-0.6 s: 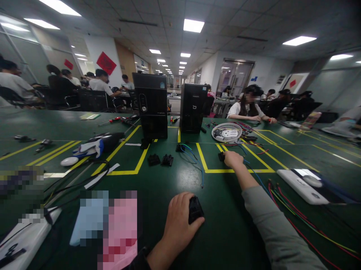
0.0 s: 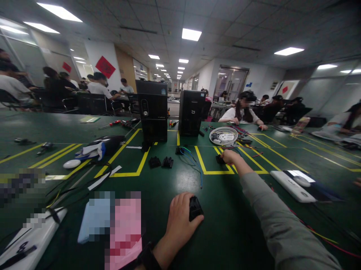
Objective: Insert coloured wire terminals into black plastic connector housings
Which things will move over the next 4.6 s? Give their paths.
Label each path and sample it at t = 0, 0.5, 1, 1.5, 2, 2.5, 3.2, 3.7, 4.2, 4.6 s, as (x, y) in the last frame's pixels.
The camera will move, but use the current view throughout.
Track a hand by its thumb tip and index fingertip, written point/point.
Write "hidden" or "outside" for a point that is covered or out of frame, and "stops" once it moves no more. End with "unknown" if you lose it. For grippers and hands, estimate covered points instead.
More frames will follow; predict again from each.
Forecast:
black connector housing without wires: (195, 208) (196, 207) (195, 208) (194, 206) (198, 216) (207, 215) (204, 164) stops
black connector with green and blue wires: (179, 151) (179, 151) (179, 151) (197, 173) (186, 199) (186, 198) (199, 213) stops
left hand: (200, 217)/(196, 197) (200, 216)/(196, 198) (200, 215)/(194, 193) (199, 205)/(193, 192) (193, 201)/(181, 181) (195, 204)/(181, 186) (205, 225)/(203, 200) (205, 225)/(201, 201) (204, 220)/(200, 202) (204, 222)/(198, 204)
right hand: (221, 160)/(223, 159) (223, 159)/(224, 157) (194, 167)/(196, 156) (227, 189)/(222, 183) (235, 211)/(226, 203) (205, 231)/(197, 197) (206, 167)/(199, 158) (207, 207)/(205, 210) (204, 233)/(200, 217) (203, 225)/(202, 212)

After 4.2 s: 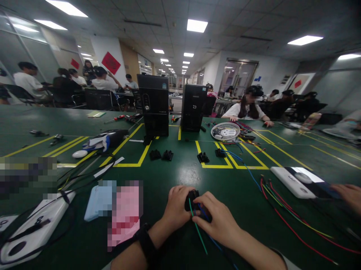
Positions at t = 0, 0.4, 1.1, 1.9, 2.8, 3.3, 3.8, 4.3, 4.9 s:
right hand: (196, 219)/(194, 204) (196, 212)/(196, 201) (199, 207)/(197, 202) (204, 206)/(203, 210) (209, 200)/(205, 201) (203, 209)/(197, 210) (205, 201)/(200, 202) (209, 200)/(203, 200) (209, 201)/(205, 203)

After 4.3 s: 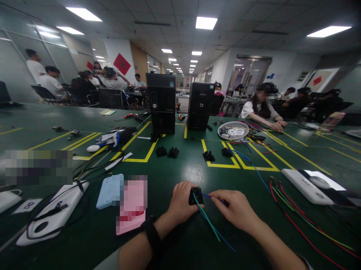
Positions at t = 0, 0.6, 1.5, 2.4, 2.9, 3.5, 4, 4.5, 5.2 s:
right hand: (214, 198)/(207, 198) (214, 200)/(209, 201) (211, 198)/(208, 200) (206, 204)/(203, 207) (212, 194)/(210, 196) (206, 206)/(204, 206) (210, 200)/(209, 203) (210, 205)/(209, 210) (208, 204)/(207, 208)

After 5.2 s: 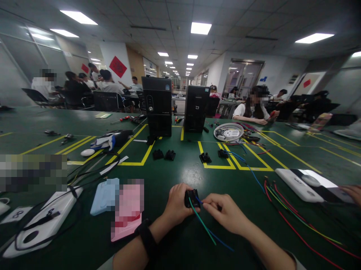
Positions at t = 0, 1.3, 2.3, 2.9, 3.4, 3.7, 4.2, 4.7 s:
right hand: (205, 205)/(204, 210) (203, 204)/(200, 207) (202, 202)/(200, 209) (202, 199)/(201, 207) (203, 199)/(200, 204) (204, 203)/(201, 202) (202, 204)/(200, 210) (203, 202)/(203, 211)

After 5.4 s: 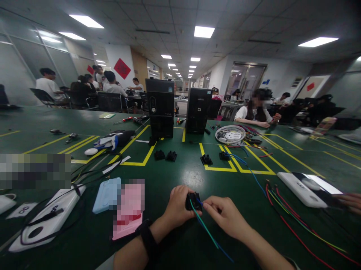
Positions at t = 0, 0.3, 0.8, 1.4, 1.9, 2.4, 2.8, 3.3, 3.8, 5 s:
right hand: (205, 204)/(204, 213) (206, 210)/(207, 215) (203, 211)/(202, 215) (204, 210)/(202, 211) (208, 200)/(205, 203) (209, 204)/(206, 207) (204, 207)/(201, 211) (207, 199)/(204, 204) (209, 202)/(206, 205) (203, 205)/(203, 211)

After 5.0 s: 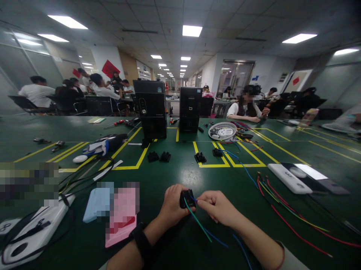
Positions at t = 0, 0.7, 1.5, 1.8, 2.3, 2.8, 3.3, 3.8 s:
right hand: (196, 202)/(197, 208) (197, 202)/(198, 207) (196, 209)/(196, 216) (197, 210)/(197, 219) (195, 209)/(197, 220) (195, 203)/(195, 215) (195, 201)/(195, 212) (194, 206)/(197, 219)

